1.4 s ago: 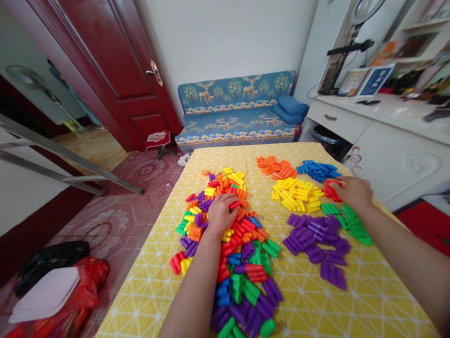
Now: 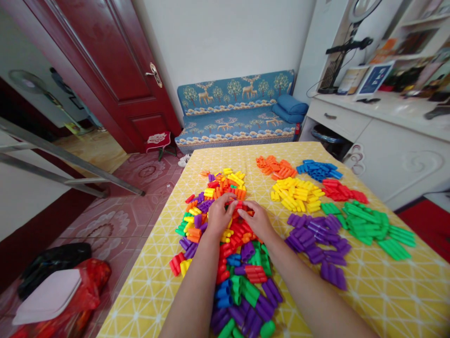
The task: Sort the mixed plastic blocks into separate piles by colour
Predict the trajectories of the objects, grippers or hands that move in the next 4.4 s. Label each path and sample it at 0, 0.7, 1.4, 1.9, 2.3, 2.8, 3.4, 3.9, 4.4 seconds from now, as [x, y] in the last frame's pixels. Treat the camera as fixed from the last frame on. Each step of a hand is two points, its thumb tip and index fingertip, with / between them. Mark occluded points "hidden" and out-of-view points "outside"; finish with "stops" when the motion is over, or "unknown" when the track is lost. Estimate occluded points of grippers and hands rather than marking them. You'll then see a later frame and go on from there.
red plastic block: [240, 206] [248, 202] [349, 192] [359, 196] stops
left hand: [235, 202]/[236, 197] [239, 204]/[240, 204] [238, 204]/[238, 204] [237, 205]/[238, 205] [236, 214]/[239, 201] [239, 212]/[241, 203] [239, 209]/[241, 207] [236, 203]/[233, 210] [235, 202]/[235, 209]
right hand: [239, 210]/[238, 203] [251, 202]/[252, 197] [347, 185]/[352, 187] [262, 216]/[256, 204] [245, 215]/[241, 201] [242, 216]/[239, 200] [242, 211]/[240, 198] [248, 206]/[245, 206] [245, 208]/[243, 198]

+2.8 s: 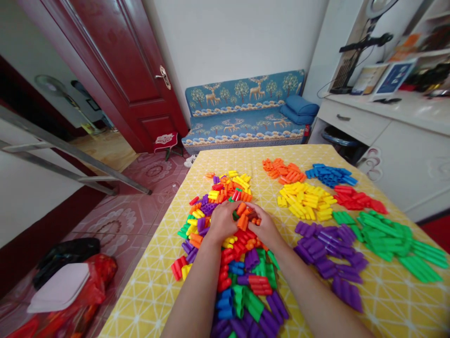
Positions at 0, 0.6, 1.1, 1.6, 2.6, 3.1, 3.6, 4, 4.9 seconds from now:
orange plastic block: [243, 211] [244, 210] [243, 208] [246, 210] [291, 168] [291, 172] hidden hidden hidden
red plastic block: hidden [236, 196] [236, 196] [236, 196] [236, 196] [236, 196] [236, 196] [255, 193] [309, 186]
left hand: [243, 217]/[246, 207] [243, 214]/[245, 212] [241, 207]/[238, 214] [240, 206]/[240, 213] [241, 208]/[239, 216] [241, 209]/[238, 216] [241, 208]/[239, 215] [239, 208]/[240, 210] [237, 207]/[238, 210]
right hand: [246, 222]/[244, 204] [246, 217]/[245, 202] [252, 212]/[250, 212] [250, 213]/[248, 203] [289, 162]/[291, 165] [291, 164]/[291, 167] [271, 168]/[274, 160] [240, 204]/[231, 197] [314, 182]/[310, 186]

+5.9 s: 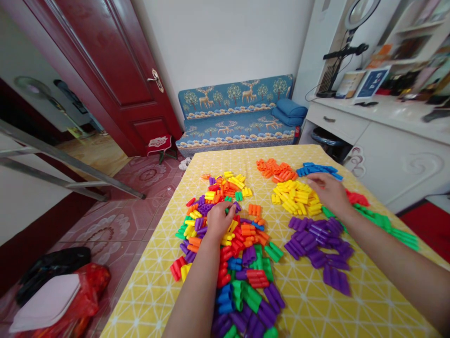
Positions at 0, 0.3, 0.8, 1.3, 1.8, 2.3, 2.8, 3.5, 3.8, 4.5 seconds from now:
orange ridged plastic block: [255, 210] [255, 210] [245, 218] [248, 219] [248, 211] [257, 202] [253, 206] hidden hidden [251, 177]
left hand: [234, 206]/[235, 209] [234, 206]/[235, 209] [236, 208]/[236, 209] [244, 214]/[242, 208] [240, 211]/[243, 208] stops
right hand: [309, 183]/[306, 182] [256, 219]/[250, 206] [254, 223]/[244, 211] [253, 220]/[242, 209] [248, 213]/[246, 208] [262, 202]/[261, 200] [257, 203]/[255, 198] [252, 194]/[258, 193] [255, 183]/[262, 186] [249, 200]/[241, 196]

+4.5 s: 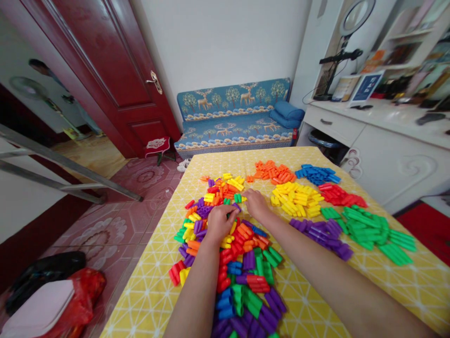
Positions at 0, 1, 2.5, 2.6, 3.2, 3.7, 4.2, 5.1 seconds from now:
yellow plastic block: [244, 197] [274, 200] [274, 200] [274, 200] [274, 200] hidden hidden hidden
purple plastic block: hidden hidden hidden hidden [214, 211] [225, 211] [225, 214] [224, 209]
left hand: [238, 211]/[240, 213] [238, 211]/[240, 213] [222, 198]/[225, 197] [217, 201]/[216, 197] [218, 214]/[216, 205] [225, 214]/[232, 204] [227, 219]/[233, 207] [227, 214]/[229, 205]
right hand: [248, 202]/[240, 198] [254, 228]/[244, 218] [250, 226]/[244, 219] stops

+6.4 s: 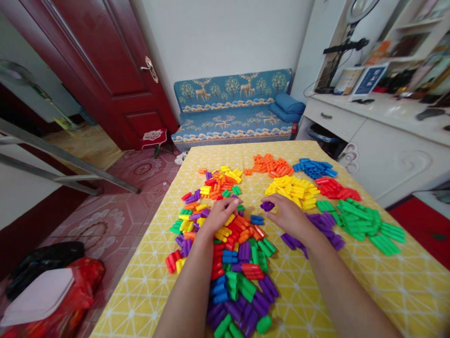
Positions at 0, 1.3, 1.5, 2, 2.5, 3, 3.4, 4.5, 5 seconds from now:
purple plastic block: [267, 206] [277, 225] [278, 228] [278, 228] [278, 228] hidden hidden hidden hidden
purple plastic block: hidden [251, 205] [267, 204] [271, 213] [273, 215] [272, 219] stops
green plastic block: [267, 247] [267, 247] [267, 247] [267, 247] [267, 247] [264, 246] [264, 242] [351, 208] hidden
left hand: [239, 201]/[242, 208] [245, 212]/[244, 203] [243, 209]/[243, 206] [234, 207]/[239, 204] [241, 208]/[244, 209] [240, 207]/[238, 213] stops
right hand: [268, 214]/[260, 204] [254, 209]/[253, 205] [270, 206]/[268, 203] [278, 218]/[270, 216] [273, 218]/[271, 219] [272, 248]/[265, 238] [268, 247]/[263, 241] [349, 203]/[351, 197] [239, 185]/[238, 169]

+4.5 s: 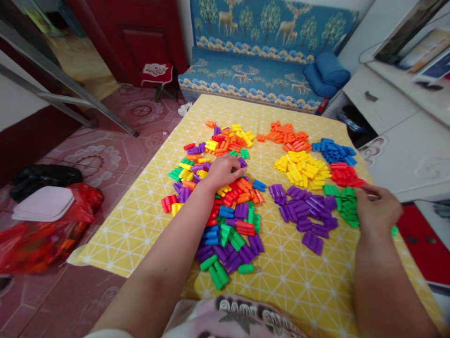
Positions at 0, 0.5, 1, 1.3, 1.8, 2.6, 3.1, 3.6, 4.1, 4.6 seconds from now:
green ridged plastic block: [245, 154] [245, 154] [245, 154] [245, 154] [236, 155] [238, 156] [234, 157] [259, 148] [377, 208] [373, 208]
right hand: [359, 193]/[363, 188] [266, 138]/[266, 120] [235, 139]/[227, 132] [242, 156]/[243, 152] [233, 159]/[232, 154] [234, 158]/[232, 155] [231, 161]/[229, 157] [262, 152]/[264, 152] [369, 202]/[379, 201] [363, 202]/[374, 199]

